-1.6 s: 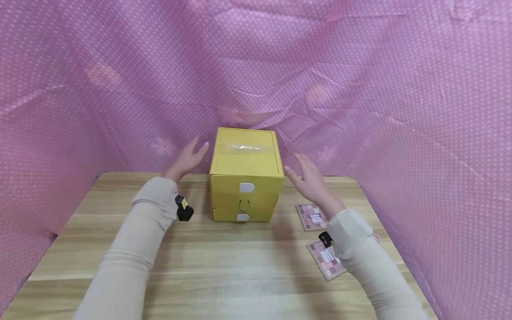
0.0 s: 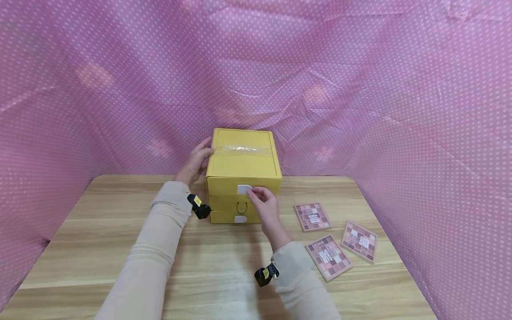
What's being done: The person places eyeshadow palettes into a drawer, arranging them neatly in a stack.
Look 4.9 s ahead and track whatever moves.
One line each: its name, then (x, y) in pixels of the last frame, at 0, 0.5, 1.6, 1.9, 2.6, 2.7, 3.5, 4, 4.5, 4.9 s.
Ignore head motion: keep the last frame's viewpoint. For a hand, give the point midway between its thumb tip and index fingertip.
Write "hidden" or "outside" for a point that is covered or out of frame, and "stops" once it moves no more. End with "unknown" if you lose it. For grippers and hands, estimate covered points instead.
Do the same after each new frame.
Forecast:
yellow plastic drawer with white handle: (244, 189) (245, 191) (246, 208) (246, 211) (247, 220) (247, 222) (248, 235) (248, 241) (248, 245) (248, 245)
right hand: (246, 190) (245, 192) (248, 209) (249, 213) (250, 223) (251, 225) (253, 239) (253, 245) (253, 250) (251, 252)

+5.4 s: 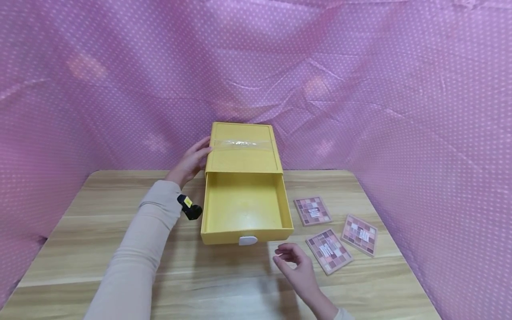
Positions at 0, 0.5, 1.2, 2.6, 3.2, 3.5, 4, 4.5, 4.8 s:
pink square eyeshadow palette: (329, 252) (329, 252) (328, 251) (324, 249) (330, 226) (332, 214) (329, 199) (311, 187) (293, 189)
right hand: (272, 253) (309, 244) (329, 254) (331, 256) (337, 232) (341, 221) (336, 210) (322, 194) (307, 195)

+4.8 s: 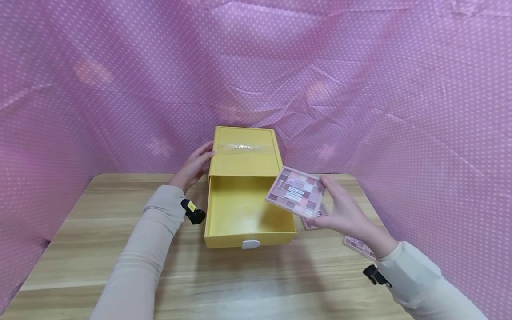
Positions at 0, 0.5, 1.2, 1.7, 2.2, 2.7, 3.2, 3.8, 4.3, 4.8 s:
pink square eyeshadow palette: (296, 192) (266, 200) (243, 207) (236, 215) stops
right hand: (310, 199) (281, 201) (256, 206) (247, 211) (246, 214) (247, 212) (249, 207) (278, 175) (309, 153) (318, 168)

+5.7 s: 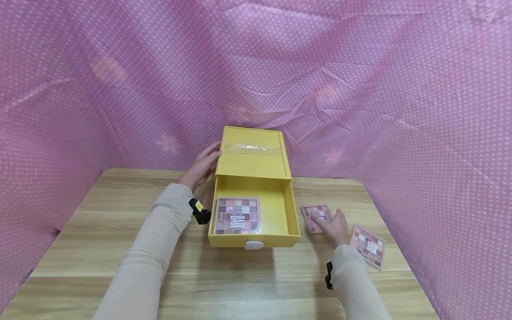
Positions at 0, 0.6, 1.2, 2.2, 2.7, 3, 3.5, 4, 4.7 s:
pink square eyeshadow palette: (318, 220) (319, 220) (317, 220) (320, 216) (327, 207) (331, 199) (330, 179) (313, 172) (274, 186)
right hand: (323, 212) (316, 226) (317, 229) (323, 222) (333, 212) (338, 204) (339, 186) (324, 180) (288, 191)

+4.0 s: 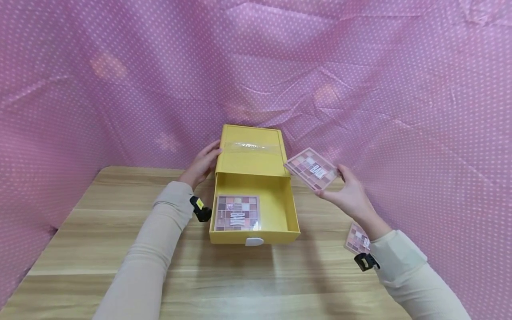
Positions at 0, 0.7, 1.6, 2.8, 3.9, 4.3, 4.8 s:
pink square eyeshadow palette: (313, 170) (273, 183) (243, 202) (237, 212) stops
right hand: (323, 178) (288, 189) (258, 201) (251, 210) (290, 171) (339, 159) (367, 190)

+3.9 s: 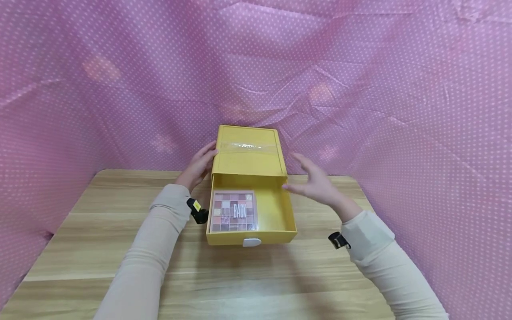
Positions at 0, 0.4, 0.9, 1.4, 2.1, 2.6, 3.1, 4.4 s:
pink square eyeshadow palette: (357, 237) (357, 237) (357, 237) (357, 237) (357, 237) (363, 237) (363, 238) (360, 209)
right hand: (285, 170) (334, 157) (362, 187) (364, 223) (358, 246) (355, 247) (358, 248) (355, 217)

